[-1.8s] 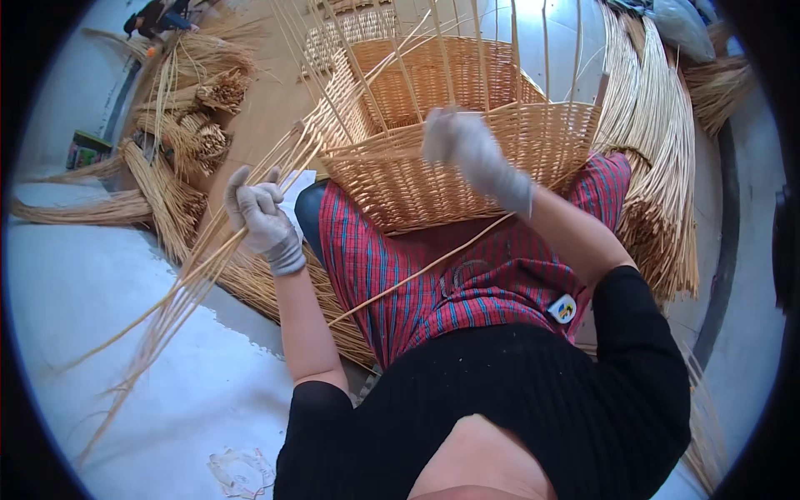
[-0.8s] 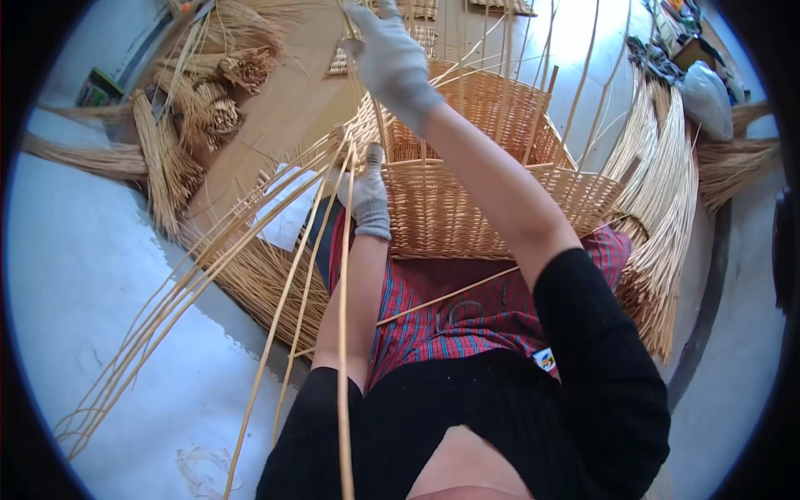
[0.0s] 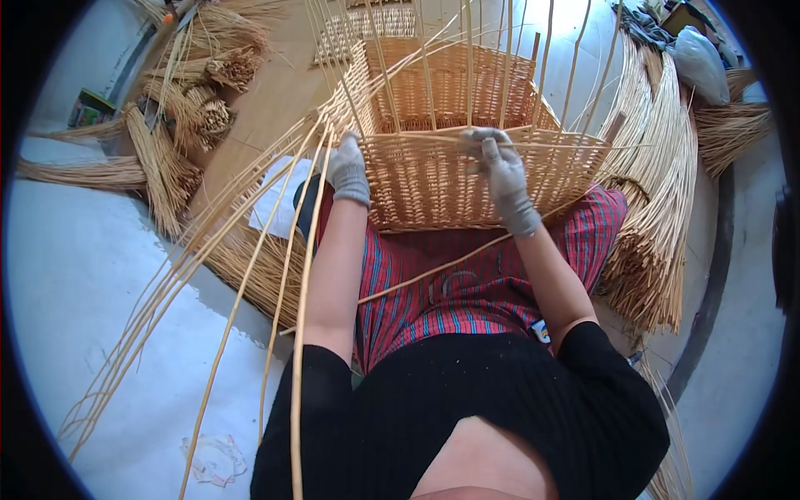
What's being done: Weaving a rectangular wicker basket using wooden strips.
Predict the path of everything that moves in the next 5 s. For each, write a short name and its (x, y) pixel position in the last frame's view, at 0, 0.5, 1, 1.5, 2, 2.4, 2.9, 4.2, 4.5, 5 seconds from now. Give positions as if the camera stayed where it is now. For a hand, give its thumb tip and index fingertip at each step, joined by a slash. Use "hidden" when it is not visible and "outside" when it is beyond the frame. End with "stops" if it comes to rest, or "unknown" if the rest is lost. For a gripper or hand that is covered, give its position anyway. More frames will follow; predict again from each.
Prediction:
rectangular wicker basket: (456, 140) (459, 136) (459, 139) (467, 139) (478, 142) (478, 137) (493, 142) (474, 139) stops
bent wicker strand: (500, 141) (504, 134) (509, 127) (547, 128) (583, 131) (606, 145) (626, 158) hidden hidden (469, 129)
left hand: (350, 126)/(347, 148) (413, 120)/(407, 136) (417, 99)/(393, 93) (476, 118)/(470, 130) (488, 94)/(462, 78) (534, 118)/(526, 122) (571, 111)/(569, 101) (582, 76)/(581, 55) (552, 79)/(541, 60) (479, 123)/(478, 123)
right hand: (479, 134)/(472, 125) (466, 92)/(468, 84) (501, 122)/(485, 119) (509, 78)/(509, 48) (568, 132)/(552, 121) (567, 83)/(568, 59) (637, 156)/(638, 149) (584, 118)/(580, 120) (583, 114)/(596, 112) (528, 137)/(548, 133)

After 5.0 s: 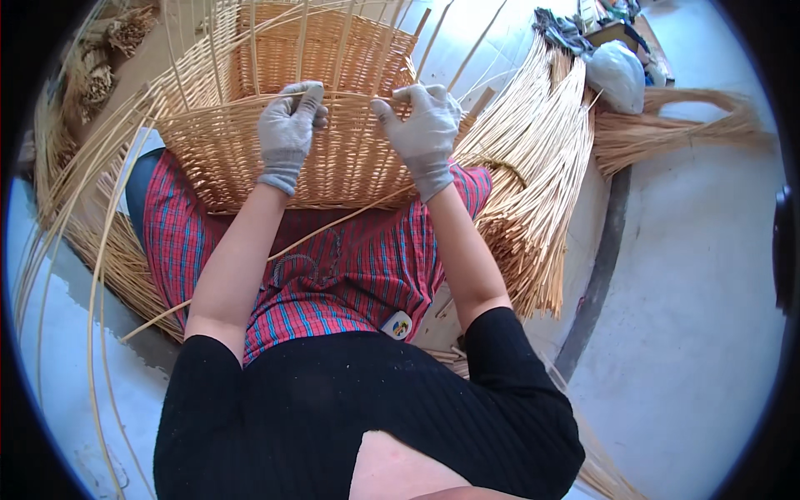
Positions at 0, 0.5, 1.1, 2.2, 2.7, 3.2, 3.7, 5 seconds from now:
loose wicker strip: (275, 256) (275, 256) (252, 233) hidden hidden hidden hidden hidden
bent wicker strand: (306, 95) (377, 229) (314, 228) hidden hidden hidden hidden hidden
tapered wicker strip: hidden hidden hidden hidden hidden hidden (327, 82) (475, 133)
left hand: (318, 89)/(320, 89) (392, 140)/(391, 117) (247, 240)/(243, 234) (142, 259)/(137, 251) (168, 148)/(158, 114) (168, 138)/(159, 113) (227, 95)/(219, 100) (308, 68)/(297, 53)
right hand: (375, 106)/(400, 102) (398, 102)/(400, 98) (408, 116)/(394, 92) (195, 33)/(251, 41) (185, 19)/(183, 31) (214, 64)/(199, 90) (300, 93)/(305, 85) (393, 109)/(397, 110)

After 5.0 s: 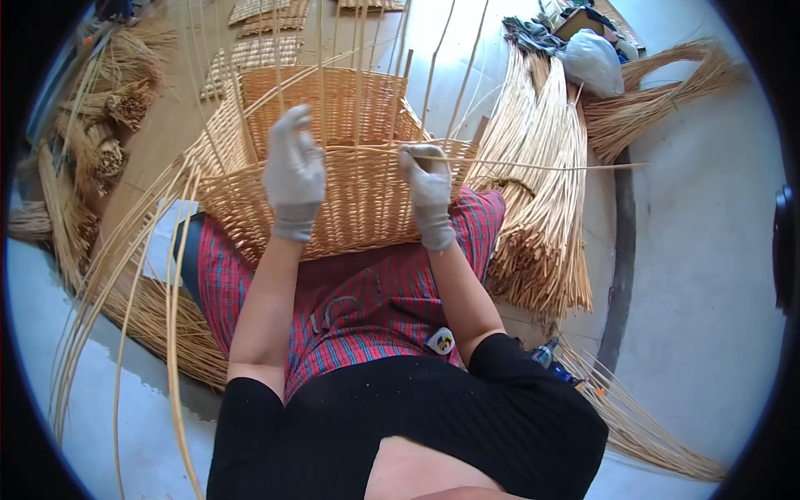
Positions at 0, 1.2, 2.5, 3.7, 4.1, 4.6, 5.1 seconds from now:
rectangular wicker basket: (331, 156) (335, 162) (317, 163) (295, 157) (303, 159) (306, 157) (322, 155)
tapered wicker strip: (481, 161) (490, 274) (356, 291) stops
long wicker weaving strand: hidden hidden hidden (419, 153) (193, 88) (371, 157) hidden
left hand: (328, 129)/(314, 117) (373, 128)/(356, 147) (154, 243)/(157, 235) (236, 177)/(203, 159) (233, 170)/(214, 167) (219, 174)/(212, 169) (270, 151)/(267, 171)
right hand: (406, 153)/(409, 153) (440, 222)/(423, 218) (184, 367)/(169, 354) (333, 144)/(328, 138) (185, 73)/(192, 71) (361, 146)/(357, 141) (289, 73)/(293, 43)

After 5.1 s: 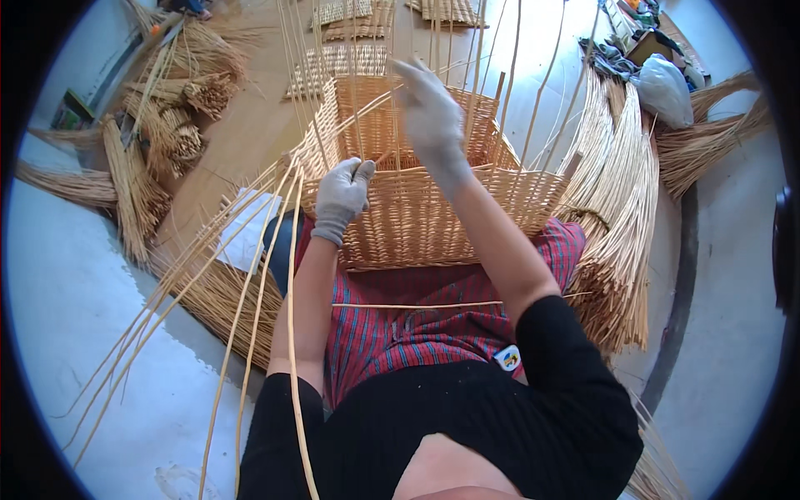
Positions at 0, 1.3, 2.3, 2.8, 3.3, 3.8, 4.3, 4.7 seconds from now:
rectangular wicker basket: (425, 172) (437, 175) (459, 176) (449, 173) (441, 167) (427, 168) (455, 172) (471, 177)
long wicker weaving strand: hidden (560, 167) (595, 201) (595, 191) (590, 198) (573, 184) (548, 166) (583, 174)
left hand: (372, 161)/(366, 180) (450, 146)/(430, 136) (536, 157)/(529, 141) (534, 172)/(537, 171) (523, 167)/(529, 164) (506, 166)/(510, 156) (531, 165)/(528, 169) (536, 166)/(536, 142)
right hand: (402, 90)/(406, 61) (530, 176)/(531, 164) (583, 199)/(583, 193) (588, 197)/(582, 192) (539, 152)/(530, 149) (525, 137)/(521, 128) (576, 148)/(579, 135) (608, 181)/(591, 160)

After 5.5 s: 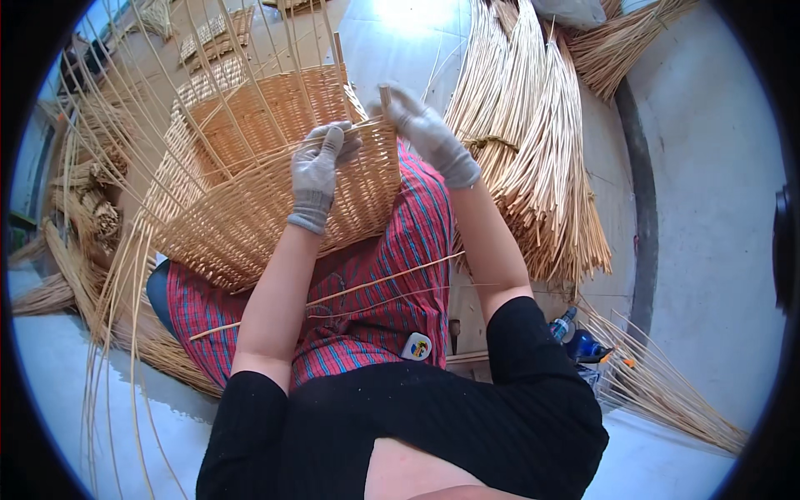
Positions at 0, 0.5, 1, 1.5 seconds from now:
long wicker weaving strand: (338, 131) (287, 126) (367, 37) hidden
left hand: (336, 128)/(347, 126) (341, 124)/(339, 120) (370, 81)/(347, 36) (378, 135)/(359, 93)
right hand: (385, 105)/(378, 90) (375, 123)/(366, 114) (376, 116)/(374, 108) (381, 125)/(371, 111)

